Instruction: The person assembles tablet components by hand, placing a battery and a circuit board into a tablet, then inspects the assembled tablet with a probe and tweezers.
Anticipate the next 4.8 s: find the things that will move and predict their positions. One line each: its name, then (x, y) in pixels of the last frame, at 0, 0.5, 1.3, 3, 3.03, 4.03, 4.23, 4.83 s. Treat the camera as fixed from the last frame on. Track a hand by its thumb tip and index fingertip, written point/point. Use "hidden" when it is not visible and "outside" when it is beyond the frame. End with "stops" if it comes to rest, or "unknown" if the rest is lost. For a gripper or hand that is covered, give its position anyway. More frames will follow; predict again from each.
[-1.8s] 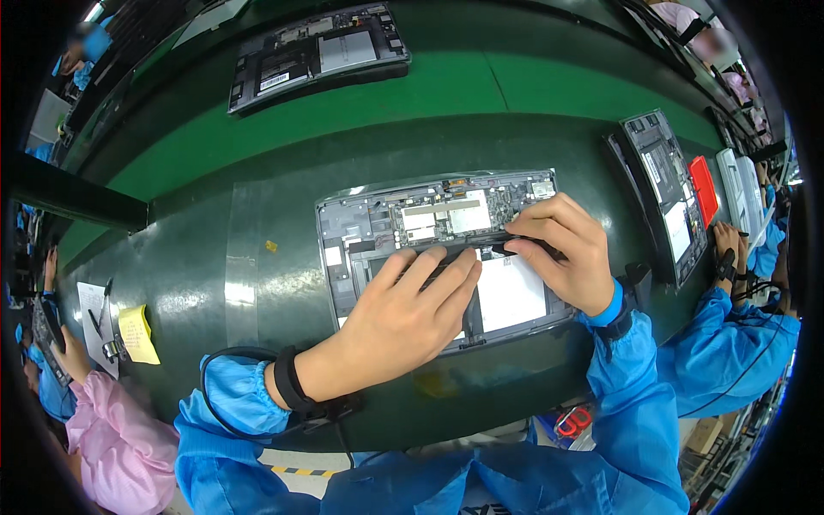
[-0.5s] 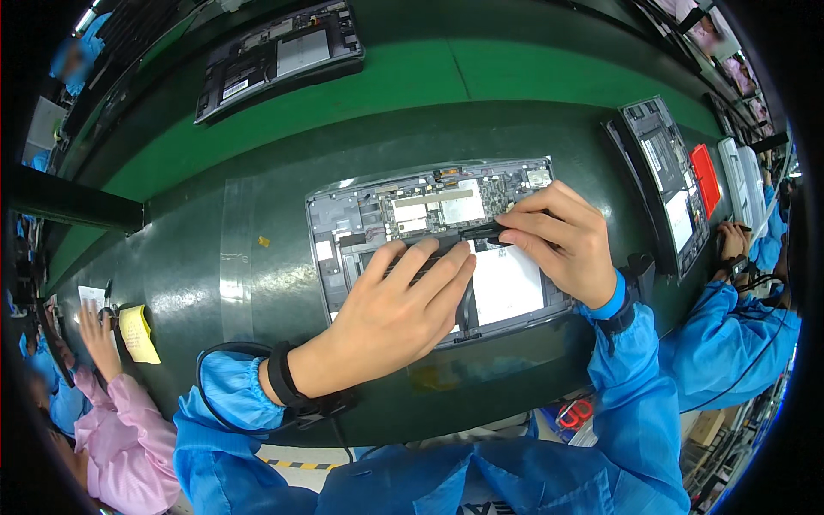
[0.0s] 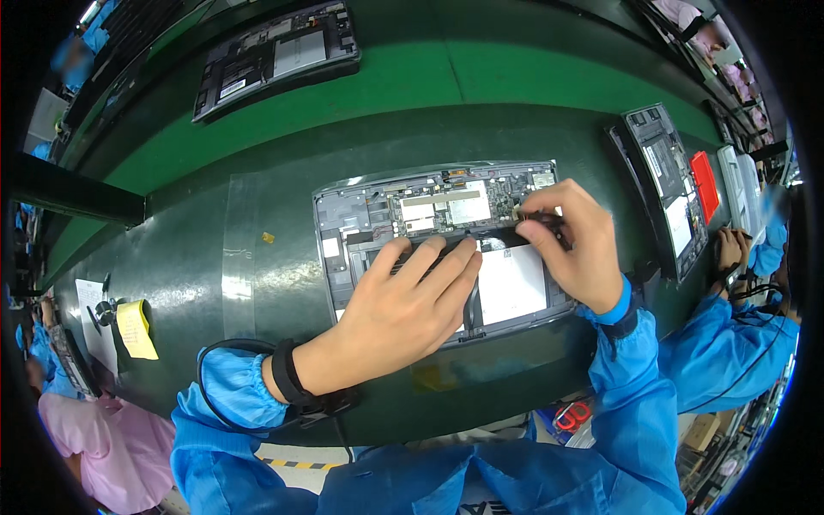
black tweezers: (543, 223) (551, 217) (553, 210) (510, 249) (511, 247) (532, 466) (533, 364) (506, 357)
left hand: (449, 300)/(471, 259) (453, 297)/(469, 255) (454, 296)/(468, 254) (442, 298)/(462, 255) (438, 296)/(460, 253) (464, 456)/(450, 456) (447, 441)/(439, 425) (443, 423)/(442, 394)
right hand: (520, 228)/(528, 215) (514, 221)/(528, 227) (509, 219)/(517, 222) (516, 253)/(493, 226) (518, 257)/(498, 226) (491, 472)/(500, 449) (507, 368)/(519, 357) (478, 366)/(488, 352)

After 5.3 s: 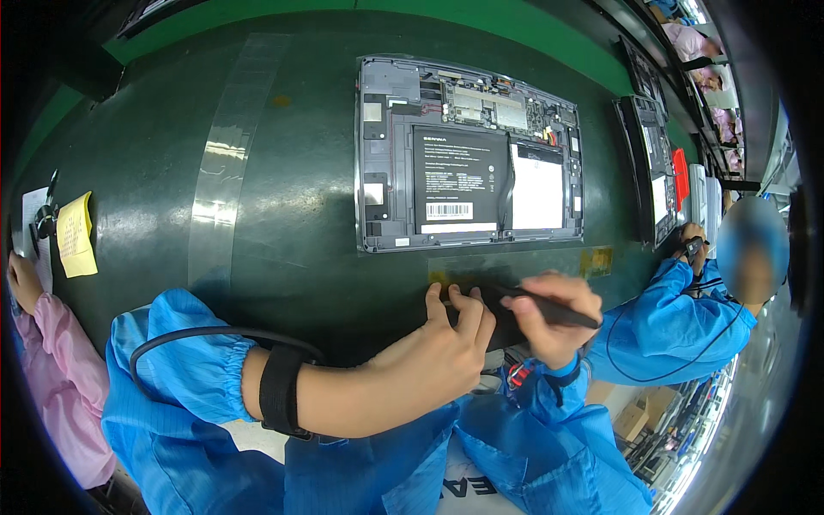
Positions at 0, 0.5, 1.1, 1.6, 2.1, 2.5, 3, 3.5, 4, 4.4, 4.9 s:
black tweezers: (543, 306) (581, 199) (585, 200) (526, 291) (545, 312) (637, 153) (566, 88) (552, 89) (559, 83) (611, 106) (639, 130)
open tablet with battery: (472, 154) (472, 154) (472, 154) (472, 154) (472, 154) (472, 154) (472, 154) (472, 154) (472, 154) (463, 148) outside
small yellow tape piece: hidden hidden hidden hidden (469, 290) (592, 159) (542, 132) (538, 142) (543, 141) hidden hidden
left hand: (444, 346)/(447, 315) (468, 263)/(492, 215) (460, 272)/(489, 216) (455, 368)/(468, 327) (441, 366)/(457, 328) (517, 288)/(543, 230) (528, 200)/(553, 157) (526, 204)/(552, 160) (519, 206)/(548, 157) (470, 239)/(527, 211) (563, 24)/(553, 3)
right hand: (507, 302)/(524, 281) (567, 207)/(569, 190) (568, 204)/(573, 191) (500, 297)/(509, 283) (517, 316)/(544, 292) (644, 151)/(638, 125) (573, 90)/(570, 64) (556, 93)/(556, 67) (554, 94)/(561, 67) (608, 116)/(613, 105) (635, 117)/(646, 115)

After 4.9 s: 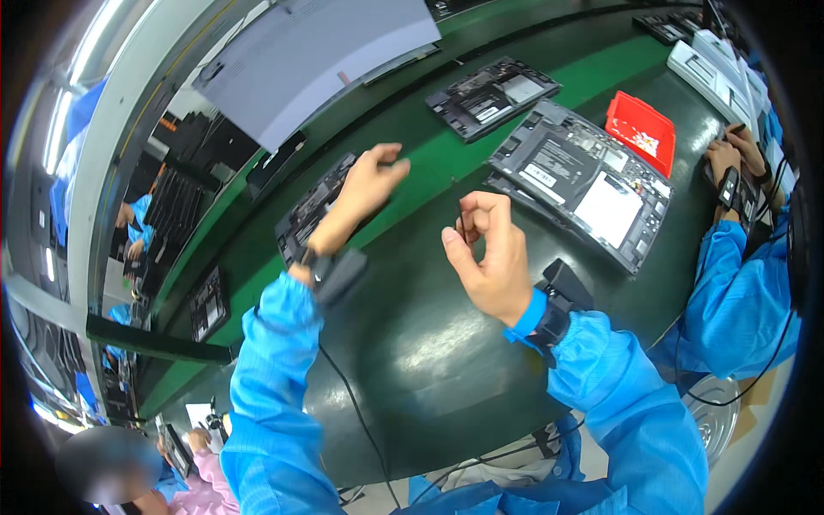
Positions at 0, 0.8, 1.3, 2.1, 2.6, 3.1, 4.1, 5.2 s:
black tweezers: (463, 229) (503, 212) (440, 288) (448, 330) (444, 331) (440, 332) (469, 310) (470, 307)
open tablet with battery: (492, 98) (356, 163) (400, 353) stops
left hand: (405, 168)/(396, 150) (294, 204)/(308, 197) (332, 382)/(326, 380) (422, 386)/(420, 364) (417, 388)/(419, 368) (416, 388)/(420, 366) (420, 384)/(420, 359) (420, 381)/(420, 353)
right hand: (445, 230)/(462, 205) (499, 220)/(493, 193) (430, 298)/(439, 287) (454, 337)/(440, 319) unknown

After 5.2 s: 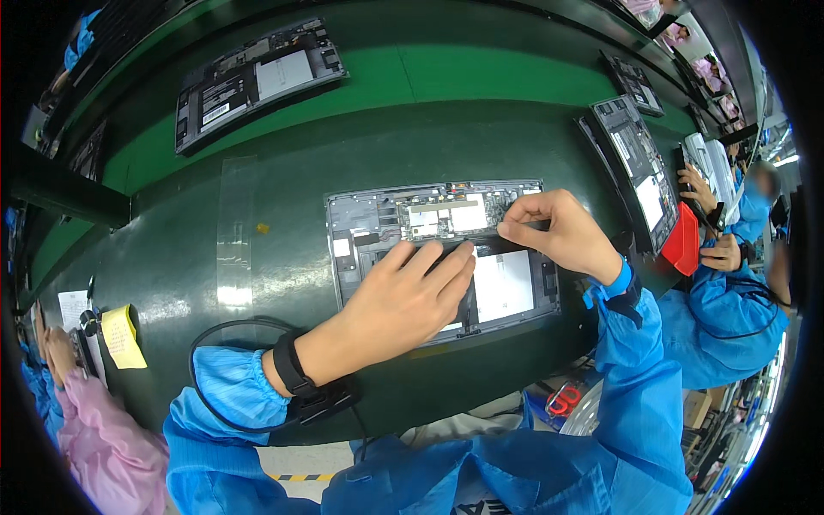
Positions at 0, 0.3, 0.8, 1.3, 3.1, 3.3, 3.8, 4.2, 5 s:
black tweezers: (537, 224) (542, 206) (502, 245) (517, 295) hidden hidden (498, 413) (490, 337) (576, 274)
small yellow tape piece: hidden hidden hidden hidden hidden hidden hidden (419, 338) (506, 274)
left hand: (444, 298)/(465, 261) (445, 295)/(465, 257) (455, 298)/(463, 259) (438, 299)/(463, 258) (445, 407)/(462, 375) (427, 423)/(445, 392) (439, 425)/(442, 411) (427, 405)/(423, 361) (437, 396)/(448, 356)
right hand: (502, 230)/(506, 228) (505, 213)/(513, 211) (490, 240)/(486, 218) (511, 285)/(492, 260) (490, 394)/(482, 344) (463, 403)/(457, 352) (459, 434)/(469, 409) (464, 345)/(476, 330) (549, 293)/(565, 266)

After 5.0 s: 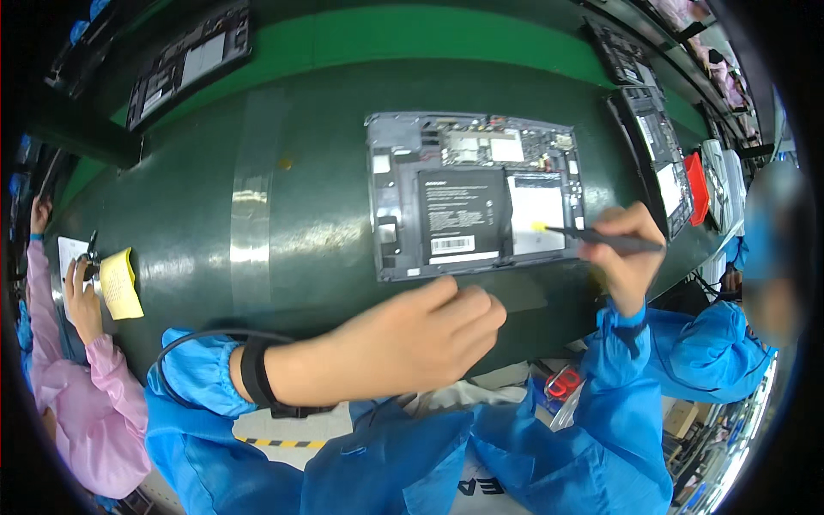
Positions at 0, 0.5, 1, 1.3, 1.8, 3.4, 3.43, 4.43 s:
black tweezers: (603, 238) (566, 228) (586, 275) (520, 299) (516, 322) (570, 103) (579, 102) (600, 115)
small yellow tape piece: (538, 228) (510, 222) (508, 219) (508, 219) (508, 219) hidden hidden hidden
left hand: (458, 350)/(474, 307) (469, 307)/(504, 243) (485, 380)/(514, 329) (450, 378)/(477, 343) (449, 379)/(473, 342) (530, 236)/(555, 180) (529, 237)/(556, 179) (566, 27)/(552, 34)
right hand: (577, 253)/(592, 230) (547, 241)/(555, 225) (578, 276)/(579, 266) (495, 307)/(504, 294) (489, 321)/(504, 299) (565, 111)/(567, 90) (574, 108)/(577, 87) (597, 119)/(600, 106)

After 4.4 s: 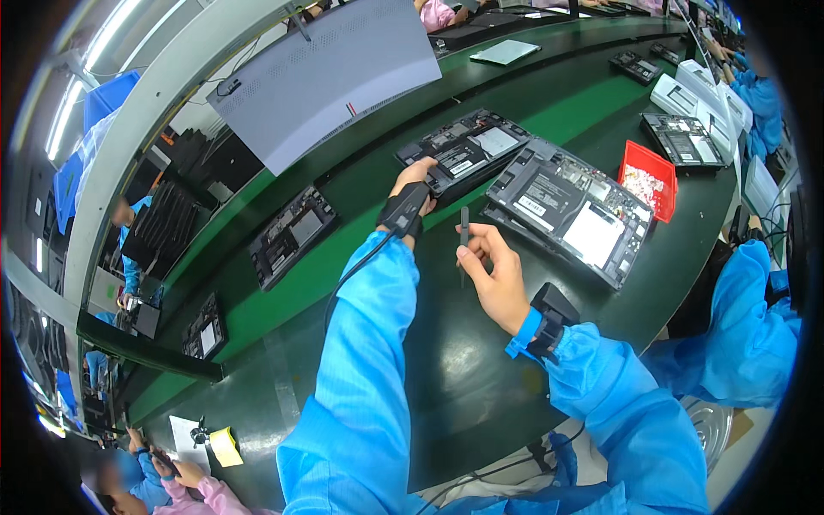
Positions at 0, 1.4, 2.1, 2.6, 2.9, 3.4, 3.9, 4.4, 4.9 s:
black tweezers: (463, 242) (425, 312) (414, 311) (413, 313) (416, 310) (436, 290) (437, 283) (411, 278) (419, 275)
open tablet with battery: (466, 149) (386, 344) stops
left hand: (436, 155)/(438, 166) (399, 369)/(397, 351) (401, 373)/(399, 346) (398, 372)/(398, 346) (398, 372)/(399, 345) stops
right hand: (459, 251)/(462, 231) (451, 312)/(433, 299) (423, 309)/(417, 298) (423, 312)/(416, 303) (420, 308)/(418, 298) (411, 306)/(433, 298) (415, 304)/(435, 301) (396, 293)/(412, 281) (410, 284)/(411, 267)

